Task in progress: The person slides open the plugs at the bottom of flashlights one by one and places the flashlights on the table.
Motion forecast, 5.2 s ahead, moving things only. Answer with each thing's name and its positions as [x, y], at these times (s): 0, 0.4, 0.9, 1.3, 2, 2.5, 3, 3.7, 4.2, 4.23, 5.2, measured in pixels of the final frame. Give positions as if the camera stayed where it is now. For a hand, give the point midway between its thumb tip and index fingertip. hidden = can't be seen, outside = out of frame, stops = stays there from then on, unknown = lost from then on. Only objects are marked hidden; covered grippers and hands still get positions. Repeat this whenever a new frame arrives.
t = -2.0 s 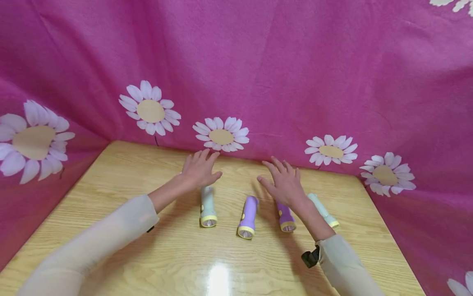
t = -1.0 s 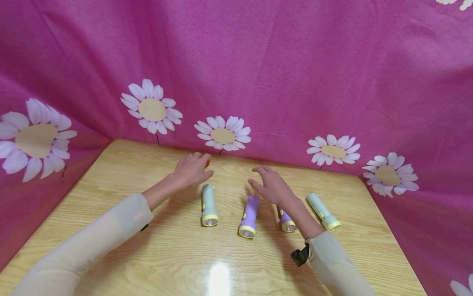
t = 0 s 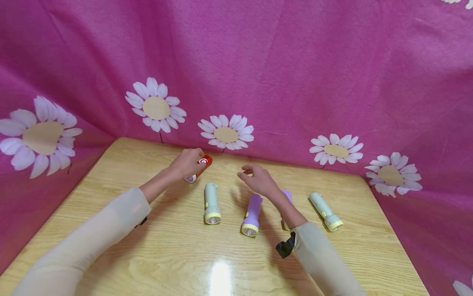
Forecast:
right hand: [242, 170] [238, 169] [231, 166] [224, 166] [216, 163] [211, 164] stops

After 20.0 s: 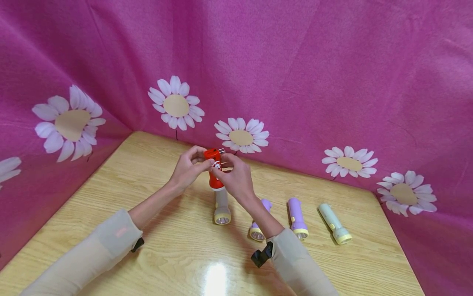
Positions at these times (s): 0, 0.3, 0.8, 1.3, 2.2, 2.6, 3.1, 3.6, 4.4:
red flashlight with white rim: [214, 169] [214, 170] [215, 171] [213, 172] [211, 176] [209, 177] [208, 180] [206, 180] [201, 183]
left hand: [216, 157] [215, 157] [217, 156] [215, 157] [215, 160] [214, 161] [213, 165] [212, 166] [207, 170]
right hand: [218, 163] [217, 163] [218, 164] [218, 164] [216, 165] [214, 167] [213, 171] [212, 172] [207, 175]

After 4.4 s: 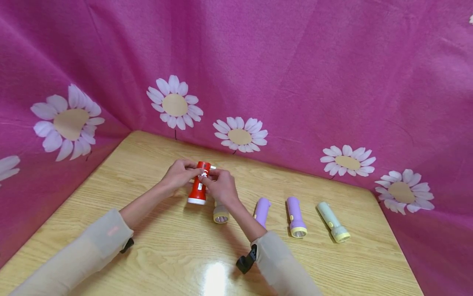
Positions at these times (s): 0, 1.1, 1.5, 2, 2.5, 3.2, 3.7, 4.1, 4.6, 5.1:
red flashlight with white rim: [200, 183] [194, 189] [192, 190] [191, 192] [191, 193] stops
left hand: [206, 169] [201, 174] [200, 177] [199, 178] [199, 179] [198, 180] [198, 182] stops
right hand: [206, 175] [201, 181] [200, 183] [199, 188] [198, 190] stops

